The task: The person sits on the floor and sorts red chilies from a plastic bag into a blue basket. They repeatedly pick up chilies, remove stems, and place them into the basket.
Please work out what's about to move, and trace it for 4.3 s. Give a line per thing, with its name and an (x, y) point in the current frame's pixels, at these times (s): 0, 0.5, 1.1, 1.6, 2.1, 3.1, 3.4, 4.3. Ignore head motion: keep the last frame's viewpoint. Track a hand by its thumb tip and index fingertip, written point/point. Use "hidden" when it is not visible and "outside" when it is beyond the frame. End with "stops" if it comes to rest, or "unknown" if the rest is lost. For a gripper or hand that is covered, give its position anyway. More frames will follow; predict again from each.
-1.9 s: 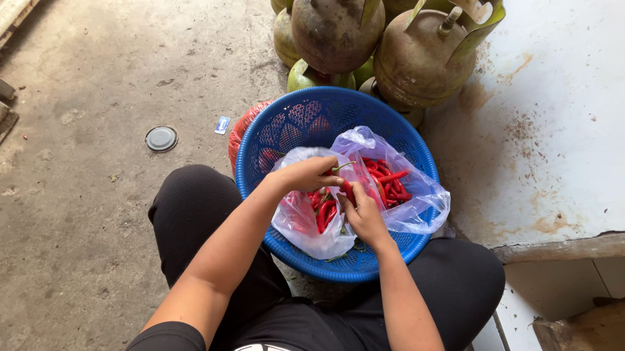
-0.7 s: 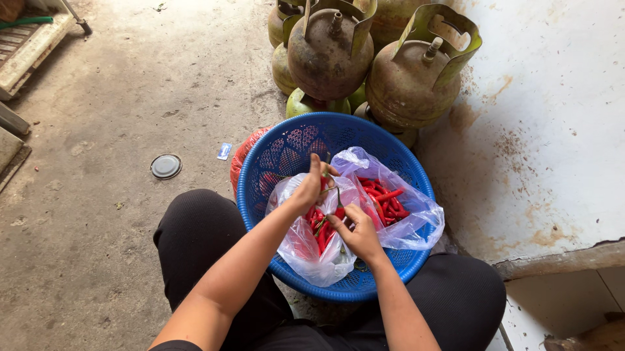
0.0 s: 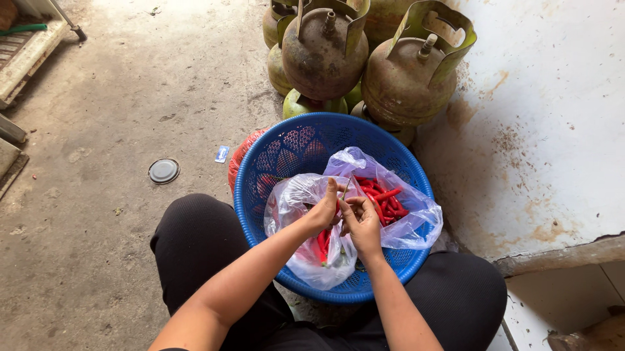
handful of red chilies: (334, 207) (343, 210) (340, 213) (359, 212) hidden hidden hidden hidden
handful of red chilies: hidden hidden hidden hidden (320, 226) (362, 227) (359, 218) (360, 219)
left hand: (328, 179)/(347, 190) (343, 195)/(355, 183) (332, 190)/(351, 183) (333, 180)/(349, 210) (323, 232)/(315, 225) (343, 221)/(339, 220) (346, 204)/(344, 204) (346, 193)/(349, 198)
right hand: (343, 204)/(346, 202) (353, 202)/(347, 209) (354, 204)/(344, 201) (383, 196)/(379, 194) (390, 195)/(391, 186) (353, 237)/(352, 220) (358, 222)/(356, 214) (352, 220)/(350, 209)

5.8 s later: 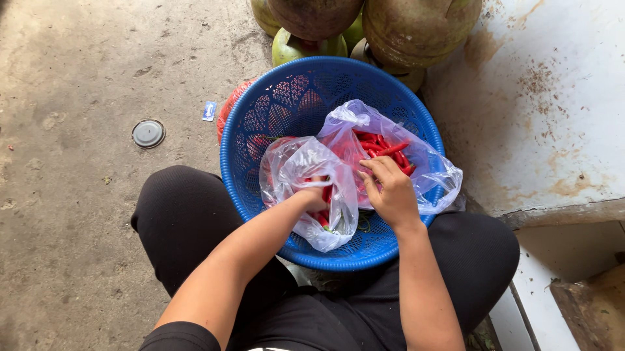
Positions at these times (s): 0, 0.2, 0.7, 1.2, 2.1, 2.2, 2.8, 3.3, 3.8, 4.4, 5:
handful of long red chilies: hidden hidden (326, 190) (327, 189) (335, 154) (336, 166) (346, 163) (353, 197) (354, 198) (328, 143) (332, 147)
left hand: (331, 208)/(319, 178) (334, 204)/(319, 203) (340, 206)/(326, 206) (336, 200)/(333, 197) (327, 167)/(330, 170) (336, 174)/(331, 184) (351, 170)/(355, 174) (356, 209)/(355, 211) (358, 208)/(355, 208) (324, 126)/(339, 130) (332, 138)/(342, 133)
right hand: (362, 175)/(362, 163) (359, 177)/(359, 166) (359, 176)/(359, 169) (358, 176)/(358, 170) (359, 182)/(357, 176) (354, 192)/(353, 188) (357, 177)/(371, 181) (361, 183)/(358, 186) (371, 167)/(366, 178) (353, 168)/(347, 177) (350, 171)/(340, 176)

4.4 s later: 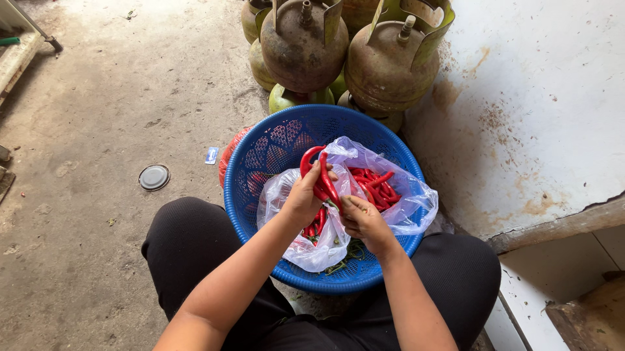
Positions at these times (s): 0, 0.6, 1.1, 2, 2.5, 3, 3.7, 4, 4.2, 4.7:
handful of long red chilies: (320, 177) (324, 180) (326, 184) (347, 200) hidden hidden hidden hidden hidden hidden
red chili: hidden hidden hidden hidden hidden hidden hidden (322, 213) (326, 213) (336, 207)
left hand: (316, 162)/(330, 166) (323, 172)/(333, 168) (318, 171)/(341, 165) (353, 187)/(357, 189) (384, 185)/(390, 188) (303, 233)/(305, 228) (325, 239)/(325, 226) (322, 224)/(322, 216) (313, 210)/(319, 211) (321, 203)/(335, 205)
right hand: (344, 198)/(339, 208) (341, 201)/(333, 207) (346, 200)/(342, 208) (349, 260)/(359, 248) (346, 251)/(362, 249) (332, 248)/(324, 243) (340, 256)/(339, 251) (343, 239)/(349, 223) (332, 230)/(337, 217) (347, 219)/(345, 224)

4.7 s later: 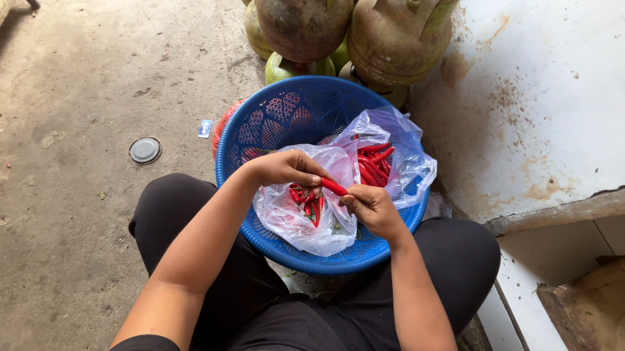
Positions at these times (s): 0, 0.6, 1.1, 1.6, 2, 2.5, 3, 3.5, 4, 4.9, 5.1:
red chili: (333, 186) (367, 153) hidden hidden hidden hidden hidden hidden hidden hidden hidden
handful of red chilies: hidden hidden hidden hidden (305, 192) (313, 185) (320, 182) (314, 179) (324, 152) (352, 173) (350, 175)
left hand: (318, 183)/(333, 184) (353, 179)/(362, 154) (301, 204)/(303, 197) (293, 188)/(297, 169) (308, 195)/(308, 168) (303, 191)/(308, 178) (307, 191)/(309, 179) (314, 189)/(312, 181) (332, 156)/(326, 159) (349, 172)/(348, 164) (349, 172)/(344, 168)
right hand: (344, 199)/(342, 205) (414, 172)/(403, 169) (362, 215)/(359, 205) (358, 220)/(357, 207) (357, 220)/(358, 208) (355, 211)/(354, 200) (333, 195)/(335, 176) (331, 194)/(330, 186) (351, 178)/(350, 174) (370, 168)/(357, 175) (364, 171)/(353, 178)

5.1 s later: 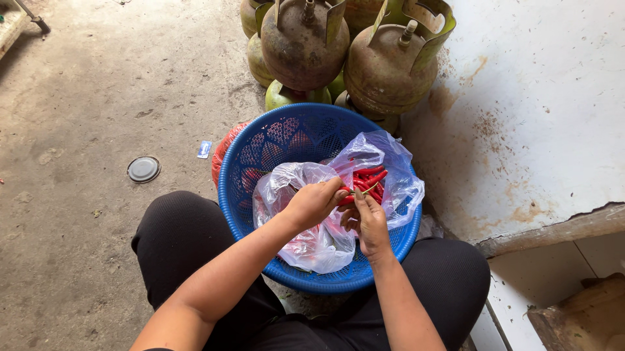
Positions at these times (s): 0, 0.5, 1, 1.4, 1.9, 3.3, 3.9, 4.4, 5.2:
handful of red chilies: (346, 196) (346, 200) (345, 205) (346, 215) (334, 196) hidden hidden hidden hidden
handful of red chilies: hidden hidden hidden hidden hidden hidden hidden (302, 218) (324, 223)
left hand: (346, 193)/(340, 189) (346, 192)/(342, 200) (346, 193)/(343, 208) (349, 201)/(345, 217) (334, 183)/(339, 200) (290, 240)/(298, 235) (292, 245)/(300, 234) (290, 237)/(294, 231) (337, 224)/(336, 222)
right hand: (360, 192)/(349, 199) (365, 195)/(356, 206) (362, 197)/(359, 209) (361, 200)/(358, 212) (366, 239)/(366, 227) (358, 240)/(360, 227) (356, 241)/(357, 227) (355, 240)/(357, 226) (342, 214)/(341, 210)

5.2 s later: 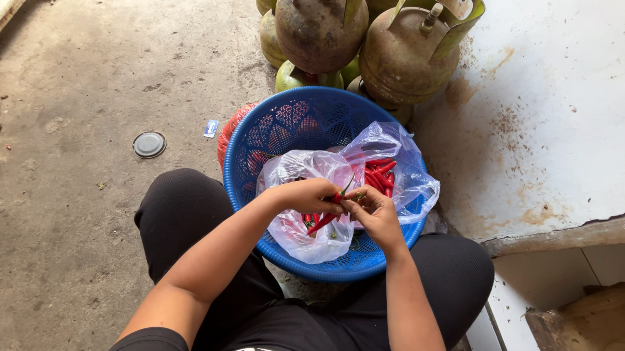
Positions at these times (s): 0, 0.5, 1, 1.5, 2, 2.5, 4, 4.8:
left hand: (340, 213)/(340, 211) (350, 206)/(352, 201) (353, 213)/(354, 212) (349, 220)/(340, 213) (346, 218)/(342, 211) (352, 211)/(362, 170) (314, 133)/(338, 147) (335, 167)/(346, 170)
right hand: (347, 203)/(346, 199) (352, 194)/(359, 199) (382, 180)/(374, 182) (353, 193)/(355, 203) (366, 185)/(360, 199) (359, 188)/(352, 192) (346, 198)/(350, 195) (347, 207)/(351, 209)

